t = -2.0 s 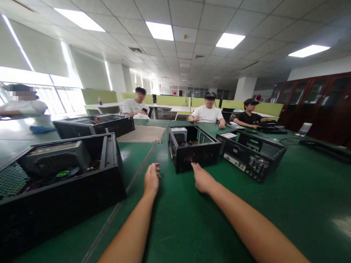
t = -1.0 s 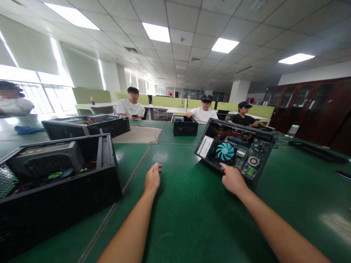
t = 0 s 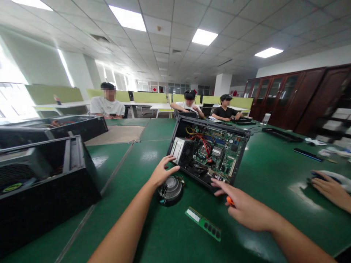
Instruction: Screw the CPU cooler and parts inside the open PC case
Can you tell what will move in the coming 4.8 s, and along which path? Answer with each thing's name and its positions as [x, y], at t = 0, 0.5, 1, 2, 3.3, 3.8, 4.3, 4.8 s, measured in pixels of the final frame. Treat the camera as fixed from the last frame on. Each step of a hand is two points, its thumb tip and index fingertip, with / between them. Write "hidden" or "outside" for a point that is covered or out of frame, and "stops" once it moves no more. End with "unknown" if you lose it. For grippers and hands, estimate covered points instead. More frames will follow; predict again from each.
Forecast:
black PC case with green motherboard: [208, 154] [207, 151] [210, 176] [206, 186] stops
CPU cooler with teal fan: [171, 189] [173, 187] [139, 156] [208, 147] [194, 156] [194, 138] [199, 151] [198, 165]
green RAM stick: [203, 224] [203, 224] [203, 224] [224, 227] [210, 166] [209, 167] hidden hidden
orange and black screwdriver: [230, 202] [233, 180] [202, 175] [264, 249] [209, 154] [204, 152] [226, 150] [217, 158]
left hand: [179, 166]/[177, 158] [172, 205]/[179, 178] [147, 164]/[143, 133] [210, 157]/[201, 145] [190, 162]/[186, 161] [192, 142]/[186, 142] [198, 165]/[196, 166] [191, 163]/[189, 164]
right hand: [232, 203]/[213, 175] [208, 186]/[212, 183] [195, 179]/[204, 179] [300, 176]/[297, 193] [206, 155]/[206, 153] [203, 154]/[201, 149] [225, 156]/[223, 149] [220, 160]/[213, 158]

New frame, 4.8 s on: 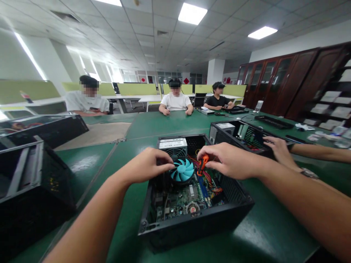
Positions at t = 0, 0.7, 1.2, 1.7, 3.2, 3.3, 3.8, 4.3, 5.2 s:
black PC case with red graphics card: [241, 140] [241, 140] [241, 140] [241, 140] [192, 211] [190, 214] [196, 219] stops
CPU cooler with teal fan: [182, 172] [173, 177] stops
orange and black screwdriver: [203, 162] [196, 165] [172, 174] hidden [208, 175] [213, 175] [194, 160] [207, 159] [187, 168]
CPU cooler with black fan: hidden hidden hidden hidden [172, 196] [172, 196] [172, 196] [184, 198] [169, 197]
left hand: [175, 169]/[174, 169] [160, 159]/[160, 170] [158, 158]/[159, 171] [128, 162]/[134, 169] [154, 162]/[156, 167] [141, 160]/[137, 179] [170, 191]/[177, 176] [168, 212]/[197, 193] [160, 184]/[165, 173]
right hand: [207, 165]/[198, 163] [192, 172]/[194, 168] [174, 176]/[167, 173] [250, 186]/[246, 184] [189, 160]/[186, 168] [197, 160]/[201, 171] [194, 166]/[184, 157] [209, 159]/[199, 148] [190, 173]/[181, 166]

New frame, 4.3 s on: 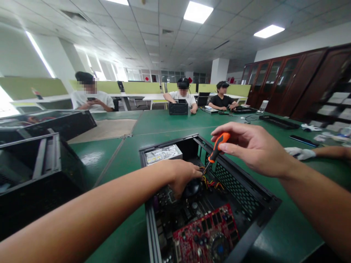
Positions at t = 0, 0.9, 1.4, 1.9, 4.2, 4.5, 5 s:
black PC case with green motherboard: [178, 107] [178, 107] [178, 107] [178, 107] [178, 107] [207, 151] [194, 162]
orange and black screwdriver: [218, 147] [196, 157] [192, 163] [179, 173] hidden hidden [238, 237]
CPU cooler with black fan: [192, 187] [178, 186] [178, 186] [178, 186] hidden hidden hidden
left hand: [176, 199]/[203, 183] [170, 172]/[173, 164] [170, 169]/[172, 165] [170, 169]/[172, 166] [127, 155]/[132, 160] [173, 144]/[177, 139] [180, 179]/[177, 181]
right hand: [220, 147]/[211, 137] [199, 162]/[191, 156] [191, 166]/[185, 162] [175, 177]/[171, 173] [226, 230]/[215, 242] [272, 160]/[262, 145] outside/[209, 244]

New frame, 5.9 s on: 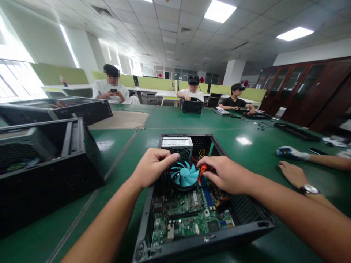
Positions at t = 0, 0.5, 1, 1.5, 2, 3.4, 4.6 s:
black PC case with red graphics card: [192, 105] [192, 105] [192, 105] [192, 105] [192, 105] [192, 105] [216, 199]
orange and black screwdriver: [202, 172] [188, 180] [176, 185] hidden hidden [224, 245] [327, 192]
right hand: [203, 174]/[198, 168] [194, 184]/[184, 180] [178, 191]/[176, 185] outside unknown

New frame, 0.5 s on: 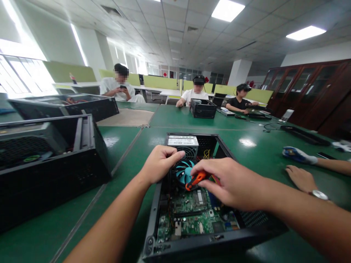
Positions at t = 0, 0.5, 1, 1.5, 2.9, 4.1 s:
black PC case with red graphics card: [203, 109] [203, 109] [203, 109] [203, 109] [203, 109] [221, 200]
orange and black screwdriver: [196, 179] [183, 183] hidden hidden [233, 246] [346, 198]
right hand: [202, 183]/[192, 178] [185, 189]/[182, 184] outside unknown

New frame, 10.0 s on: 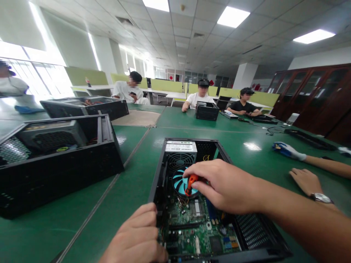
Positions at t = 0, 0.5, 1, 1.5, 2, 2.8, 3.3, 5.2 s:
black PC case with red graphics card: [207, 111] [207, 111] [207, 111] [207, 111] [207, 111] [223, 147] [215, 189] hidden
orange and black screwdriver: [191, 183] [178, 188] [276, 160] [207, 215] [210, 218] [219, 223] [324, 207] [205, 157]
CPU cooler with black fan: hidden hidden hidden hidden hidden [204, 136] [202, 173] [191, 170]
right hand: [194, 184]/[183, 179] [178, 193]/[175, 188] [281, 145]/[277, 141] [199, 213]/[204, 208] [191, 242]/[192, 231] [269, 190]/[264, 178] [343, 209]/[319, 186] [200, 159]/[201, 155]

